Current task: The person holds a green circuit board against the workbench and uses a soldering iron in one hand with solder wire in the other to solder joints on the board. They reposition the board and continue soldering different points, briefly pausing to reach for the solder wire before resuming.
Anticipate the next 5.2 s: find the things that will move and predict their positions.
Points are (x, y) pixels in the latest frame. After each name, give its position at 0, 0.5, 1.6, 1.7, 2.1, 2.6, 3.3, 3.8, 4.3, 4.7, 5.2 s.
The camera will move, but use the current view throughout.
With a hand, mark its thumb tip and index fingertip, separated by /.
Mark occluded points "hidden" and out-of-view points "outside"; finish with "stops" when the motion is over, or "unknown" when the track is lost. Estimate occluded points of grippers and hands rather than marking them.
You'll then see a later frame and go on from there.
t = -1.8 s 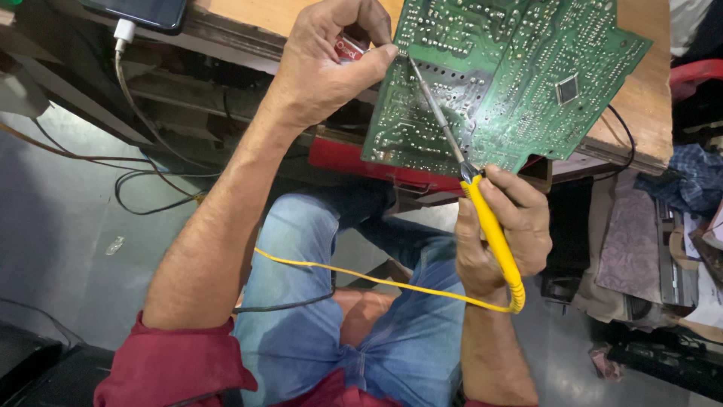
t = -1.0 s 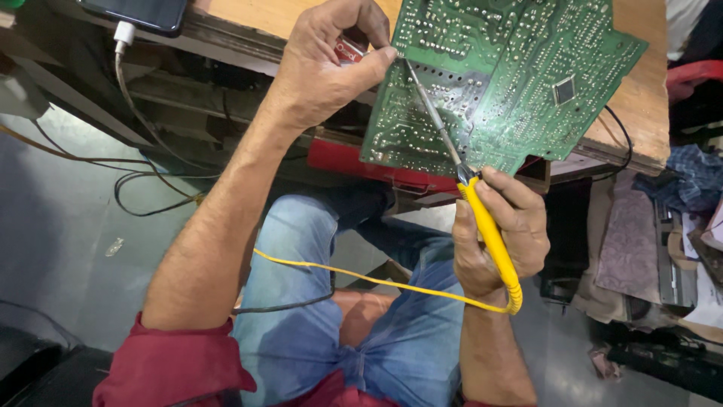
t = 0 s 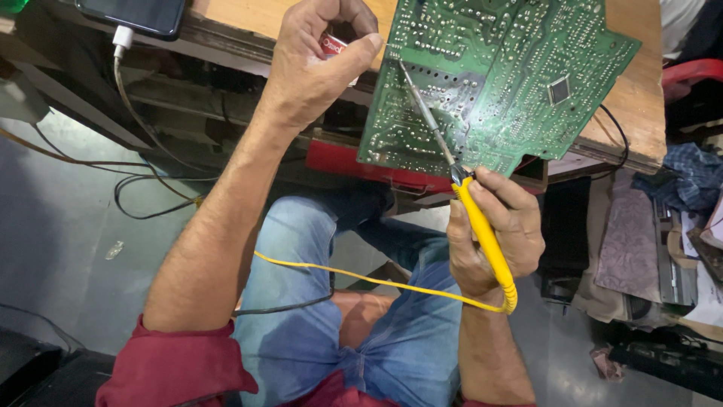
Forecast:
yellow soldering iron: (464, 192) (465, 192) (467, 192) (474, 195) (480, 192) (500, 176) (489, 172) (480, 180) stops
red and white solder wire pack: (336, 49) (336, 48) (335, 48) (334, 47) (335, 48) (349, 42) (349, 47) (348, 45) (343, 42) (341, 41) (333, 40)
left hand: (376, 40)/(368, 39) (376, 39)/(368, 39) (376, 41)/(369, 39) (376, 41)/(368, 39) (378, 43)/(367, 42) (392, 39)/(376, 40) (393, 42)/(379, 39) (392, 41)/(379, 37) (385, 34)/(376, 31) (383, 30)/(374, 31) (371, 26)/(366, 28)
right hand: (454, 199)/(473, 186) (457, 198)/(474, 186) (458, 196)/(475, 184) (466, 197)/(484, 186) (475, 193)/(493, 182) (499, 177)/(515, 165) (491, 173)/(503, 163) (475, 176)/(493, 166) stops

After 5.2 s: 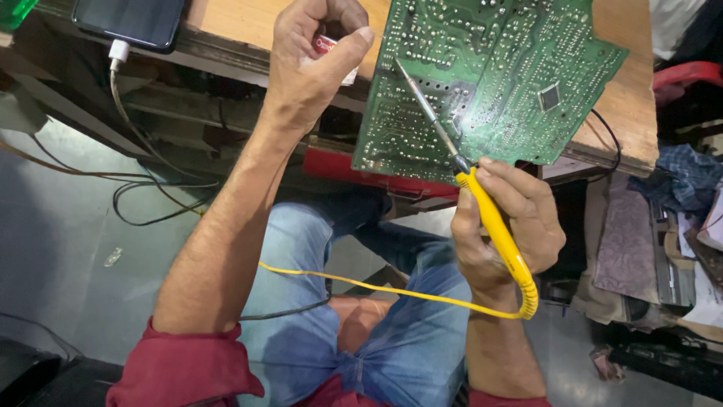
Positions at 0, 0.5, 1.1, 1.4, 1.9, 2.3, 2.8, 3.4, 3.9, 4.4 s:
yellow soldering iron: (469, 184) (472, 187) (483, 236) (486, 238) (484, 224) (474, 216) (460, 193) stops
left hand: (365, 35)/(359, 37) (368, 36)/(360, 34) (367, 25)/(360, 26) (359, 19)/(355, 21) (357, 28)/(349, 26) (356, 28)/(352, 26) stops
right hand: (469, 183)/(482, 171) (472, 184)/(485, 175) (483, 239)/(499, 224) (487, 248)/(500, 230) (488, 234)/(499, 215) (464, 223)/(487, 211) (446, 197)/(452, 196) (444, 193)/(451, 193) stops

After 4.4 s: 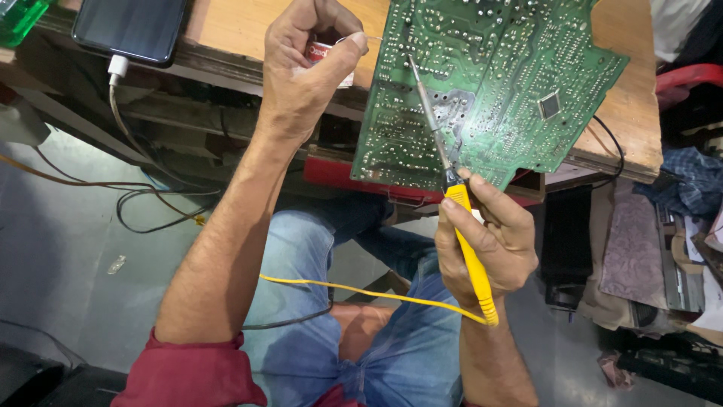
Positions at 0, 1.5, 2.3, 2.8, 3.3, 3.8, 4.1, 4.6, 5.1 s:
right hand: (442, 203)/(446, 202) (456, 206)/(464, 207) (454, 201)/(463, 201) (450, 202)/(452, 203) (445, 204)/(442, 205) (454, 203)/(452, 205) (450, 202)/(453, 205) (450, 200)/(454, 202) (448, 199)/(454, 199)

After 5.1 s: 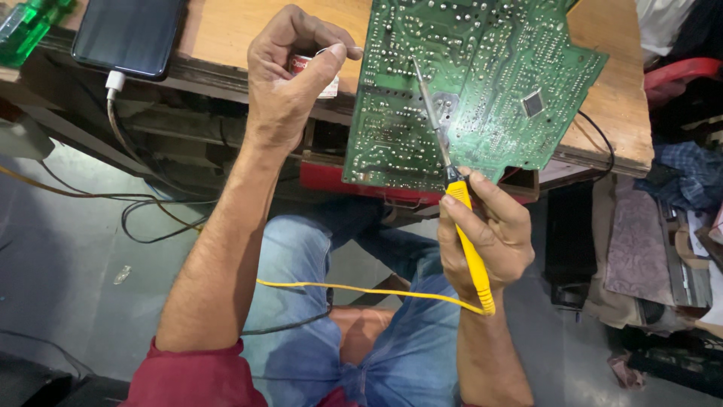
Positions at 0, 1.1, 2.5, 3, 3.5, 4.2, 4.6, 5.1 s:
yellow soldering iron: (458, 193) (564, 222) (528, 187) (530, 187) (503, 194) (495, 188) (500, 185) (513, 174)
red and white solder wire pack: (300, 66) (296, 69) (283, 68) (302, 26) (363, 72) (372, 71) (373, 70) (379, 70)
left hand: (338, 50)/(328, 49) (300, 33)/(285, 40) (312, 46)/(301, 43) outside (402, 58)/(399, 50) (411, 62)/(409, 48) (412, 63)/(408, 50) (419, 58)/(418, 43)
right hand: (440, 200)/(446, 200) (588, 231)/(565, 207) (535, 197)/(533, 172) (535, 196)/(544, 173) (499, 200)/(515, 184) (494, 192)/(509, 176) (500, 186)/(514, 172) (514, 181)/(531, 171)

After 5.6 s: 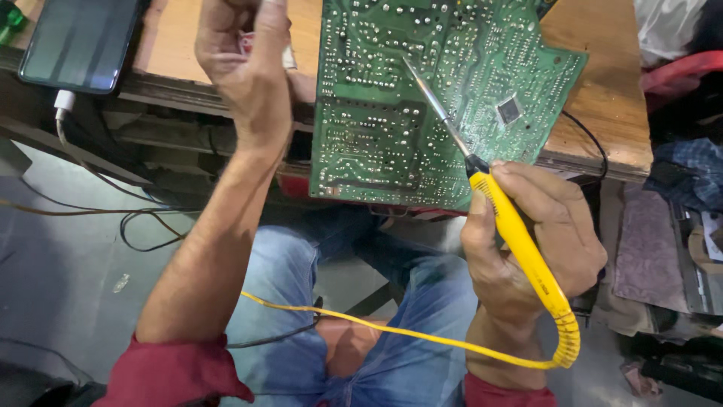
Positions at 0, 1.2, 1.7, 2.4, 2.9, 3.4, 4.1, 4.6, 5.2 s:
yellow soldering iron: (486, 187) (482, 187) (480, 188) (478, 193) (479, 191) (474, 191) (479, 195) (569, 225) (579, 238)
red and white solder wire pack: (251, 45) (267, 55) (267, 56) (268, 57) (267, 57) (267, 57) (267, 58) (265, 58) (257, 55)
left hand: outside/(277, 5) (295, 17)/(293, 18) (297, 16)/(295, 19) (297, 18)/(292, 25) (298, 19)/(295, 25) (298, 18)/(293, 31) (295, 22)/(291, 30) (294, 17)/(286, 25) (285, 15)/(276, 27)
right hand: (479, 184)/(501, 180) (476, 186)/(498, 179) (474, 187)/(495, 180) (473, 191)/(491, 180) (475, 189)/(493, 178) (471, 190)/(491, 179) (476, 192)/(496, 180) (570, 245)/(585, 218) (601, 247)/(587, 224)

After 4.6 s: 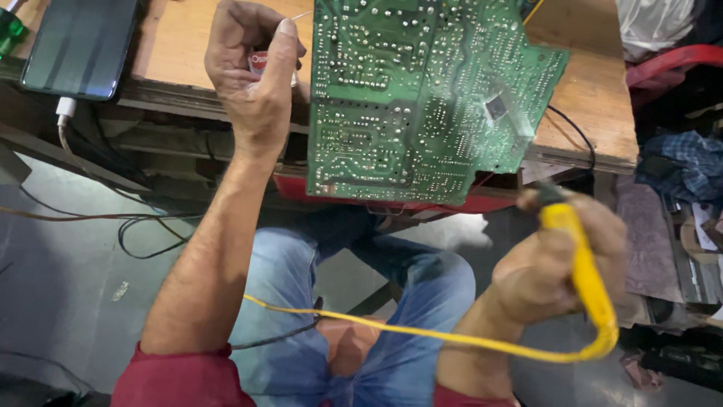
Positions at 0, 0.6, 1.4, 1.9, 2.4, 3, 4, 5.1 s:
yellow soldering iron: (559, 217) (572, 232) (594, 215) (567, 157) (572, 175) (605, 184) (530, 198) (440, 258)
red and white solder wire pack: (260, 63) (252, 61) (249, 56) (256, 61) (280, 98) (298, 107) (268, 139) (301, 168)
left hand: (287, 22)/(279, 31) (278, 21)/(270, 33) (271, 20)/(265, 24) (248, 3)/(238, 1) (314, 74)/(303, 74) (334, 84)/(327, 84) (297, 107)/(288, 111) (332, 145)/(325, 140)
right hand: (560, 236)/(574, 210) (594, 240)/(579, 218) (609, 233)/(605, 206) (591, 178)/(584, 146) (602, 192)/(581, 163) (630, 203)/(610, 177) (546, 204)/(547, 189) (428, 260)/(447, 255)

